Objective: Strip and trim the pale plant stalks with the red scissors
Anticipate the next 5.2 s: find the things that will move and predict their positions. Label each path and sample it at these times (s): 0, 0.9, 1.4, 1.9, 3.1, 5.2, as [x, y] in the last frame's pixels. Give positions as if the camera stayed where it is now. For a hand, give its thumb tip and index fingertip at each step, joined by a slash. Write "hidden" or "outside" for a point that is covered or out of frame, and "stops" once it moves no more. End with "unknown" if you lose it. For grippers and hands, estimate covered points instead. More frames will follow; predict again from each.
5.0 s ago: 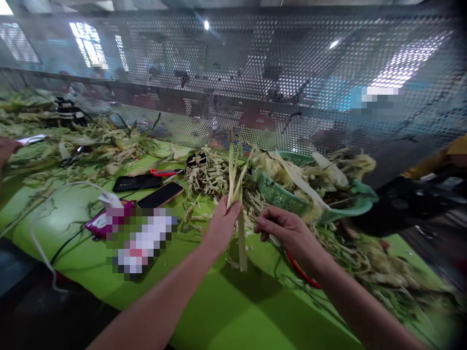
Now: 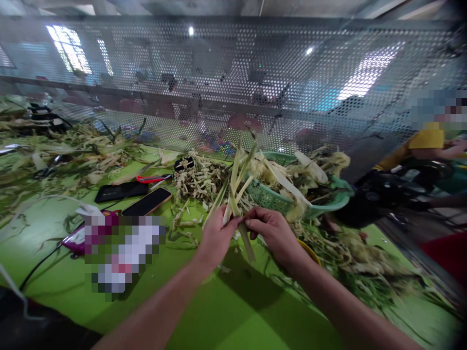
bunch of pale plant stalks: [233, 202] [229, 201] [211, 191] [229, 203] [249, 245] [209, 242]
left hand: [241, 215]/[241, 214] [239, 214]/[239, 210] [223, 199]/[222, 203] [243, 217]/[239, 219] [260, 263]/[259, 250] [207, 264]/[218, 263]
right hand: [247, 223]/[245, 224] [244, 219]/[240, 223] [249, 217]/[254, 226] [261, 244]/[264, 240] [250, 271]/[249, 272] [210, 233]/[211, 227]

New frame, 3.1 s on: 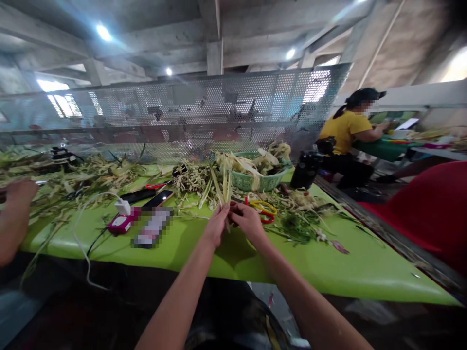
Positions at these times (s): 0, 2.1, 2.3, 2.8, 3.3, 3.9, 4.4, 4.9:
bunch of pale plant stalks: [225, 199] [202, 198] [200, 198] [230, 206] [246, 199] [243, 207] [219, 210] [216, 207]
left hand: [231, 204]/[233, 203] [202, 207]/[209, 210] [203, 206]/[210, 211] [230, 216]/[232, 225] [244, 211]/[248, 214] [239, 215]/[239, 220] [223, 216]/[223, 222] [218, 211]/[219, 218]
right hand: [228, 212]/[229, 215] [205, 206]/[206, 205] [211, 205]/[210, 201] [231, 199]/[229, 196] [242, 202]/[244, 207] [263, 200]/[262, 199] [286, 232]/[283, 230] [281, 220]/[280, 221]

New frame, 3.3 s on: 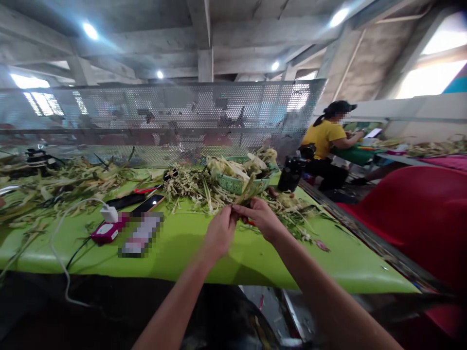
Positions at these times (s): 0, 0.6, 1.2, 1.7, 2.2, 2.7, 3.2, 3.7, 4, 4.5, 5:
bunch of pale plant stalks: [236, 203] [234, 211] [211, 214] [207, 211] [218, 208] [229, 205] [223, 206] [223, 209] [192, 183] [214, 188] [222, 205]
left hand: [234, 215]/[239, 218] [230, 218]/[230, 224] [215, 220]/[214, 226] [209, 215]/[210, 222] unknown
right hand: [233, 206]/[235, 210] [253, 203]/[252, 202] [274, 234]/[271, 232] [270, 222]/[268, 223] [257, 208]/[256, 205] [269, 196]/[270, 193] [258, 210]/[254, 205] [236, 220]/[237, 220] [270, 218]/[272, 221] [248, 212]/[242, 197] [232, 205]/[232, 209]

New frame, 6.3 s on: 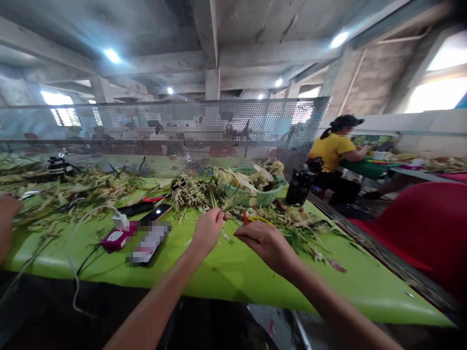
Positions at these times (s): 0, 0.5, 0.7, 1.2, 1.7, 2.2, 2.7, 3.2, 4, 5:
bunch of pale plant stalks: [223, 210] [241, 247] [236, 224] [217, 217] [221, 219] [217, 220] [220, 222] [226, 223] [226, 253] [227, 257]
left hand: [222, 213]/[225, 220] [236, 243]/[239, 248] [233, 229]/[236, 236] [220, 223]/[221, 226] [222, 222]/[226, 226] [218, 223]/[219, 225] [220, 227]/[223, 225] [223, 233]/[225, 231] [222, 230]/[222, 233] [225, 239]/[225, 237]
right hand: [241, 236]/[235, 238] [254, 222]/[252, 225] [248, 225]/[247, 228] [243, 239]/[237, 244] [241, 233]/[240, 236] [242, 238]/[237, 233] [226, 227]/[227, 228] [226, 225]/[230, 229] [226, 235]/[232, 241] [230, 234]/[228, 233]

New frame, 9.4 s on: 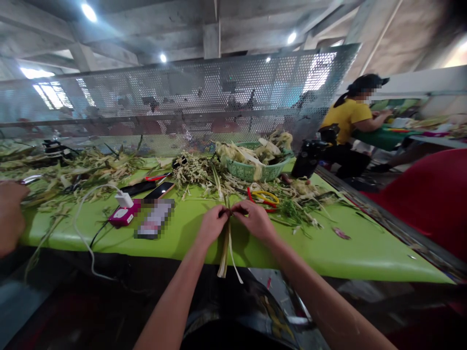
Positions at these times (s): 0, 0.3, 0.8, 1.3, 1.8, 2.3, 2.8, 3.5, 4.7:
left hand: [229, 212]/[230, 215] [228, 212]/[229, 212] [231, 216]/[231, 213] [228, 209]/[227, 210] [230, 213]/[227, 210] [227, 213]/[230, 210] [229, 212]/[230, 213] [230, 211]/[230, 210] [223, 203]/[221, 207]
right hand: [235, 214]/[230, 211] [233, 212]/[234, 214] [232, 210]/[236, 213] [232, 212]/[230, 210] [234, 212]/[232, 213] [234, 214]/[233, 215] [234, 211]/[234, 213] [233, 210]/[234, 213] [238, 202]/[242, 210]

